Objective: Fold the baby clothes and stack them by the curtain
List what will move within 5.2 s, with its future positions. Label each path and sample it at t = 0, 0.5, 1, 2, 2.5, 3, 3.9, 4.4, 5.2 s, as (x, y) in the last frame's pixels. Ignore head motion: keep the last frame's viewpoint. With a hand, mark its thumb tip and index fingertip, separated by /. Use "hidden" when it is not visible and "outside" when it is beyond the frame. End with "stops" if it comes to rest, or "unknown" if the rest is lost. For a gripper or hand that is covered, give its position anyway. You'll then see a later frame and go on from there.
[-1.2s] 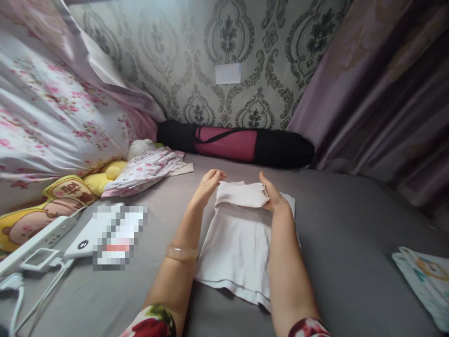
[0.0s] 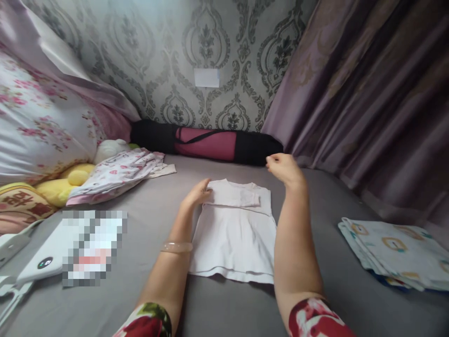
left hand: (212, 192)/(214, 181) (216, 195)/(219, 190) (220, 195)/(217, 188) (193, 220)/(185, 225) (197, 259)/(185, 264) (202, 257)/(200, 244) (190, 263)/(182, 265) (204, 221)/(197, 226) (199, 215)/(197, 212)
right hand: (266, 159)/(264, 164) (219, 198)/(219, 188) (231, 199)/(233, 189) (274, 228)/(271, 225) (284, 282)/(280, 261) (283, 283)/(277, 259) (294, 270)/(290, 277) (252, 228)/(245, 215) (256, 292)/(241, 258)

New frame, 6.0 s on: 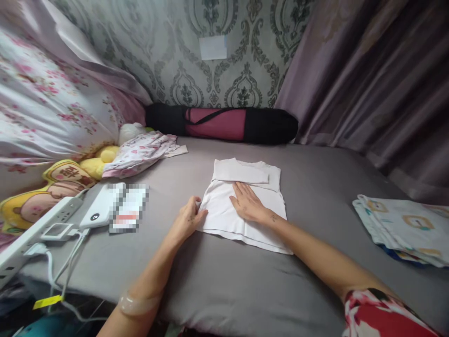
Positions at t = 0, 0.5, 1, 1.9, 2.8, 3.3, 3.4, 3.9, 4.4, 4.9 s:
left hand: (205, 210)/(203, 204) (203, 212)/(201, 208) (191, 212)/(193, 207) (221, 223)/(219, 203) (211, 226)/(217, 211) (199, 232)/(206, 229) (195, 230)/(207, 227) (199, 220)/(209, 217) (192, 229)/(206, 227) (205, 202)/(205, 201)
right hand: (230, 198)/(234, 185) (211, 202)/(214, 186) (199, 221)/(200, 204) (234, 216)/(232, 197) (280, 259)/(269, 235) (297, 256)/(283, 247) (299, 254)/(283, 244) (298, 241)/(283, 233) (322, 256)/(301, 244) (305, 223)/(298, 220)

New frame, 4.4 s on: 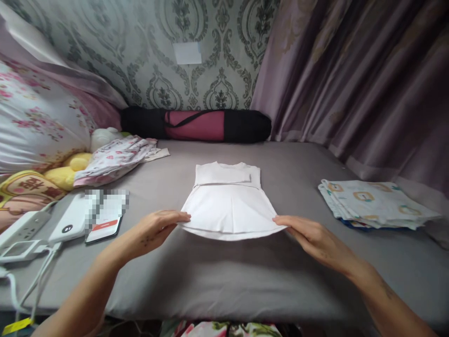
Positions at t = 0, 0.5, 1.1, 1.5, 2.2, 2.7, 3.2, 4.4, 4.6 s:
white long-sleeved baby shirt: (229, 200) (229, 194) (231, 186) stops
left hand: (176, 225)/(190, 222) (188, 198)/(188, 198) (196, 172)/(199, 171) (200, 171)/(201, 170) (200, 171)/(196, 172) (227, 186)/(225, 178) (227, 188)/(225, 178) (225, 181)/(225, 173) (225, 183)/(224, 175)
right hand: (291, 231)/(275, 224) (278, 206)/(273, 205) (264, 172)/(263, 172) (261, 172)/(262, 172) (260, 174)/(262, 177) (230, 186)/(228, 176) stops

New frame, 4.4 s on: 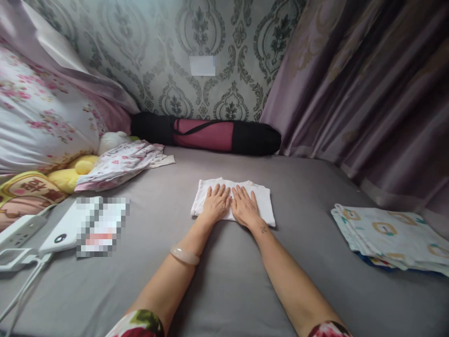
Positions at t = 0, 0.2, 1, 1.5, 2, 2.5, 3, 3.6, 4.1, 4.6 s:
left hand: (230, 197)/(230, 187) (230, 198)/(229, 189) (224, 194)/(220, 184) (219, 195)/(213, 187) (213, 193)/(204, 186) (221, 191)/(218, 182) (228, 199)/(224, 190) (224, 194)/(217, 184) (230, 197)/(226, 187) (217, 187)/(216, 182)
right hand: (234, 199)/(233, 187) (234, 200)/(233, 189) (240, 196)/(245, 188) (246, 200)/(250, 190) (256, 199)/(262, 190) (252, 196)/(257, 185) (248, 198)/(253, 189) (251, 195)/(257, 186) (242, 198)/(245, 186) (226, 196)/(231, 186)

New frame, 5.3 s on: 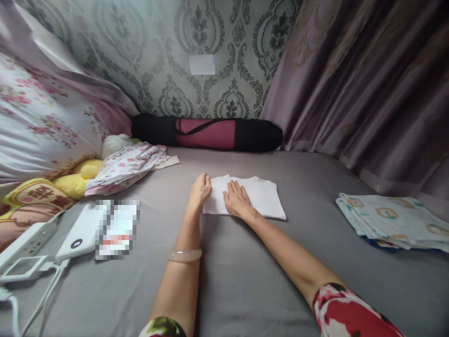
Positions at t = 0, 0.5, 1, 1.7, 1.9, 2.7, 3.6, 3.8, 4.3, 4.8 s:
white long-sleeved baby shirt: (243, 197) (243, 197) (243, 197) (243, 197) (243, 197) (243, 197) (243, 198) (243, 199) (252, 194) (257, 167)
left hand: (208, 177)/(208, 174) (203, 176)/(205, 172) (205, 178)/(206, 174) (219, 186)/(220, 180) (221, 188)/(223, 182) (230, 193)/(223, 185) (215, 185)/(217, 179) (215, 185)/(217, 179) (218, 181)/(218, 178) (217, 159)/(219, 156)
right hand: (224, 192)/(228, 183) (216, 191)/(220, 182) (208, 189)/(211, 179) (238, 185)/(242, 177) (244, 190)/(247, 182) (259, 196)/(261, 188) (266, 184)/(263, 178) (266, 184)/(263, 181) (274, 179)/(271, 179) (285, 168)/(280, 166)

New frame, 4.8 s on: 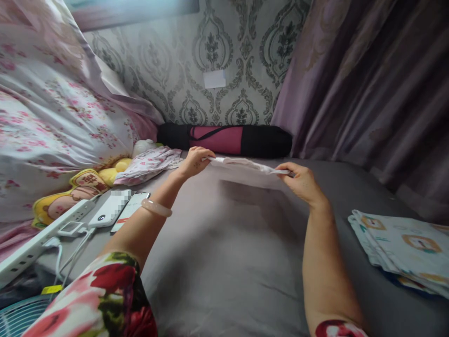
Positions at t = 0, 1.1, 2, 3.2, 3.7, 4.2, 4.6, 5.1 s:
white long-sleeved baby shirt: (246, 171) (240, 199) stops
left hand: (211, 161)/(214, 160) (230, 197)/(229, 189) (239, 193)/(238, 186) (224, 185)/(219, 180) (220, 186)/(216, 180) (218, 197)/(216, 190) (217, 197)/(216, 190) (214, 197)/(214, 190)
right hand: (277, 174)/(274, 172) (251, 190)/(257, 181) (241, 196)/(242, 186) (254, 191)/(261, 185) (260, 192)/(267, 187) (258, 191)/(263, 182) (257, 195)/(263, 188) (247, 193)/(251, 186)

